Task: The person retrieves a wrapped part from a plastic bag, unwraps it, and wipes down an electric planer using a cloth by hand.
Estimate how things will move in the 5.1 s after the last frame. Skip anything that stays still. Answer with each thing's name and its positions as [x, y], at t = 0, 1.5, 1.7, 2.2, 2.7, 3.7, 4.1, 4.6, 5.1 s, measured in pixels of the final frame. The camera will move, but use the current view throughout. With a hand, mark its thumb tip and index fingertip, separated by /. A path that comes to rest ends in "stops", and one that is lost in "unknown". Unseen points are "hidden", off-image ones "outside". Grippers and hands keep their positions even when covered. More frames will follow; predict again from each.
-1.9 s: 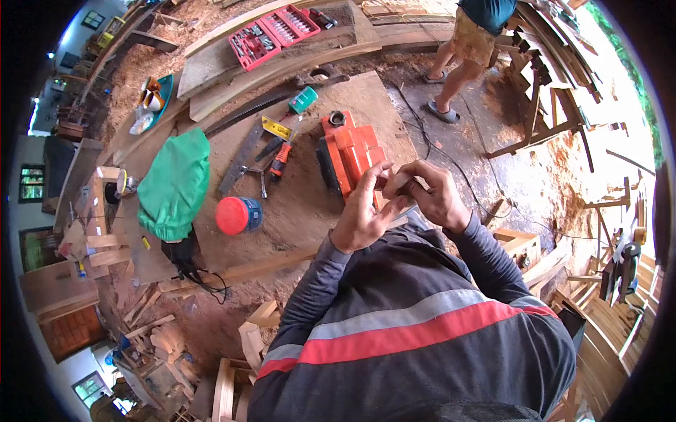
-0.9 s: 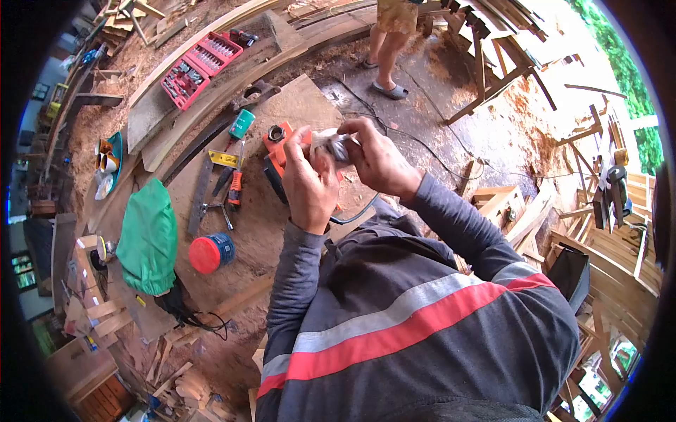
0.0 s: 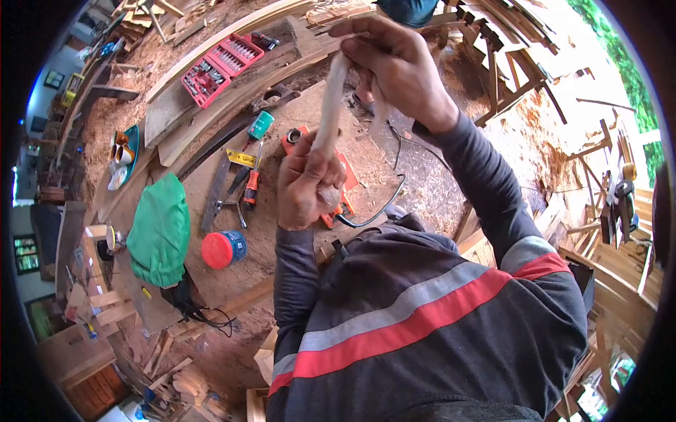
translucent white plastic bag of small parts: [330, 121] [275, 224] [269, 249] [255, 227] [345, 267] [294, 276] [258, 206] [249, 187] [264, 199]
left hand: [325, 152]/[336, 132] [269, 241]/[262, 230] [287, 248]/[279, 236] [243, 265]/[233, 255] [263, 296]/[252, 279] [295, 277]/[287, 270] [249, 234]/[241, 228] [248, 225]/[247, 218] [265, 236]/[258, 225]
right hand: [348, 48]/[334, 38] [272, 206]/[253, 198] [252, 248]/[237, 238] [245, 208]/[238, 203] [289, 278]/[244, 272] [274, 257]/[260, 260] [277, 219]/[256, 204] [270, 242]/[255, 227] [280, 232]/[278, 227]

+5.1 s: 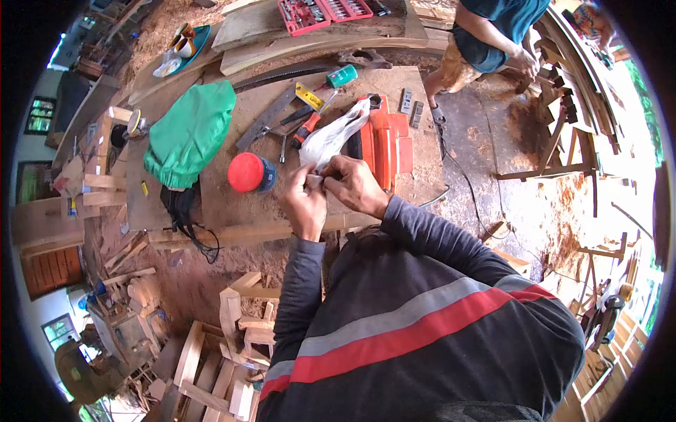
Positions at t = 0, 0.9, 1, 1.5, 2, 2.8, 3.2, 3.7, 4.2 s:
translucent white plastic bag of small parts: [327, 142] [361, 139] [314, 189] [321, 146] [328, 147] [314, 145] [294, 149] [300, 138] [325, 125]
left hand: [310, 177]/[309, 164] [315, 192]/[317, 185] [310, 191]/[311, 182] [305, 178]/[304, 167] [315, 181]/[310, 176] [309, 171]/[307, 156] [308, 172]/[311, 163] [318, 171]/[315, 165] [309, 145]/[319, 144]
right hand: [329, 181]/[328, 175] [337, 195]/[312, 178] [335, 192]/[318, 180] [318, 193]/[315, 172] [325, 177]/[324, 170] [324, 163]/[328, 158] [319, 159]/[316, 151] [326, 170]/[321, 164] [336, 166]/[336, 155]

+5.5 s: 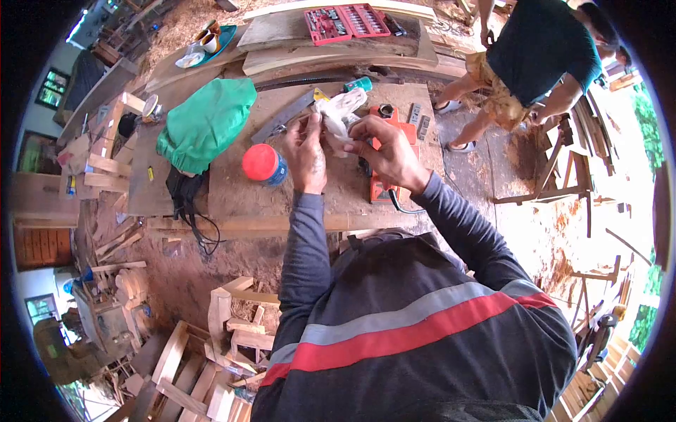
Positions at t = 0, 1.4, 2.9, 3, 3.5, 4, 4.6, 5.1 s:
translucent white plastic bag of small parts: [338, 116] [340, 128] [370, 118] [369, 108] [364, 109] [324, 183] [336, 184] [297, 192]
left hand: [315, 114]/[324, 118] [313, 120]/[319, 119] [357, 150]/[361, 135] [349, 143]/[351, 127] [341, 133]/[358, 133] [302, 184]/[288, 170] [326, 196]/[323, 187] [270, 205]/[279, 198]
right hand: [348, 152]/[354, 133] [370, 100]/[358, 104] [402, 49]/[401, 58] [417, 50]/[411, 52] [433, 97]/[426, 96] [356, 219]/[369, 216] [341, 268]/[332, 255] [332, 164]/[324, 169]

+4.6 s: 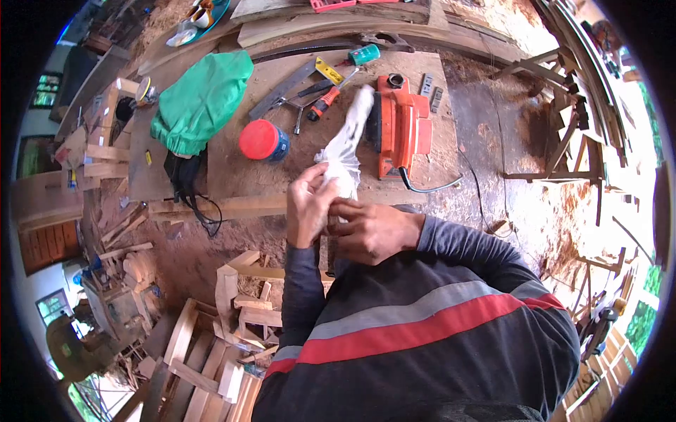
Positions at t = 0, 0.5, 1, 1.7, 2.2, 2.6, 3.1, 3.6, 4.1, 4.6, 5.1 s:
translucent white plastic bag of small parts: [342, 164] [300, 170] [318, 170] [368, 160] [446, 174] [440, 243] [433, 202] [411, 175] [392, 156] [391, 159] [381, 173]
left hand: [331, 178]/[327, 166] [272, 185]/[281, 176] [307, 184]/[282, 161] [331, 137]/[357, 127] [413, 157]/[414, 140] [424, 218]/[429, 211] [372, 192]/[380, 162] [374, 179]/[372, 119] [384, 129]/[382, 124] [390, 121]/[390, 106] [374, 125]/[382, 124]
right hand: [348, 256]/[338, 243] [337, 139]/[328, 144] [333, 135]/[335, 131] [386, 113]/[370, 120] [477, 220]/[474, 183] [487, 233]/[487, 229] [496, 197]/[488, 187] [447, 125]/[444, 124] [404, 113]/[405, 113] [406, 121]/[408, 114] [371, 155]/[381, 122]

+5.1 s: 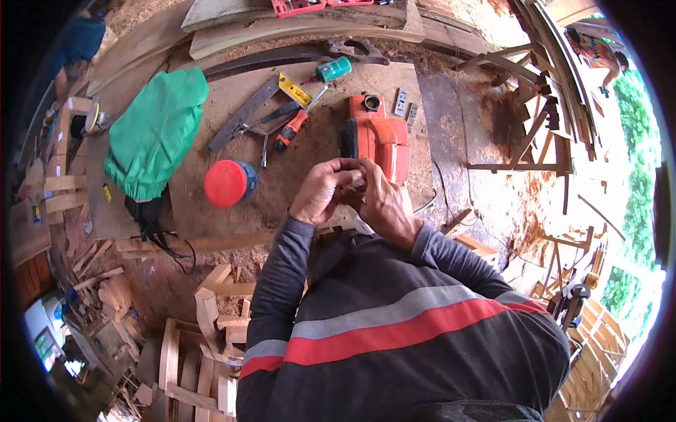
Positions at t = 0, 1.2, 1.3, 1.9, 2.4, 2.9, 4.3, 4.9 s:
translucent white plastic bag of small parts: [364, 222] [375, 219] [376, 223] [381, 215] [384, 218] [382, 223] [377, 204] [377, 206]
left hand: [355, 170]/[362, 165] [370, 208]/[375, 202] [377, 207]/[379, 201] [359, 201]/[349, 191] [364, 208]/[371, 209] [371, 224]/[369, 212] [371, 158]/[371, 158] [361, 168]/[360, 167]
right hand: [352, 201]/[362, 165] [366, 197]/[361, 187] [353, 194]/[343, 184] [338, 181]/[340, 176] [397, 207]/[382, 186] [387, 213]/[383, 205] [395, 139]/[398, 140] [396, 137]/[374, 137]

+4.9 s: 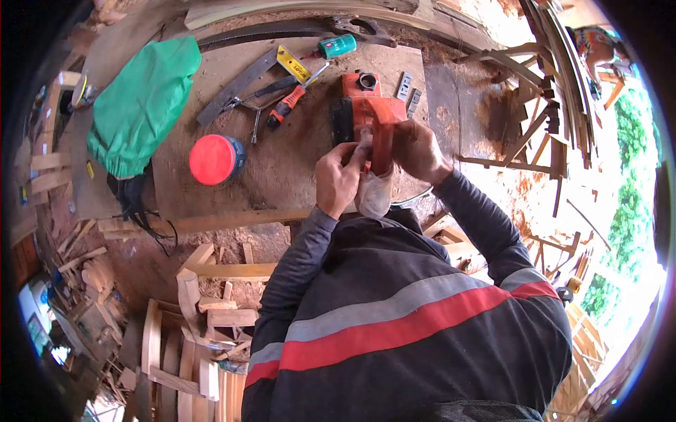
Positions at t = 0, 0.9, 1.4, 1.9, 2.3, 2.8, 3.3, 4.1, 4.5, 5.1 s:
translucent white plastic bag of small parts: [374, 193] [375, 198] [361, 162] [376, 197] [376, 195] [376, 202] [371, 209] [373, 198] [377, 206] [380, 199]
left hand: [361, 151]/[359, 150] [350, 153]/[352, 158] [349, 147]/[348, 152] [362, 178]/[358, 173] [359, 170]/[352, 169] [356, 176]/[362, 174] [358, 173]/[363, 175] [357, 162]/[350, 166] [358, 169]/[353, 181] [362, 181]/[368, 181]
right hand: [401, 121]/[376, 120] [346, 161]/[342, 158] [364, 192]/[363, 183] [355, 172]/[351, 160] [345, 159]/[351, 151] [370, 168]/[367, 157] [374, 191]/[377, 183] [396, 192]/[400, 184] [385, 191]/[370, 182] [361, 168]/[374, 167]

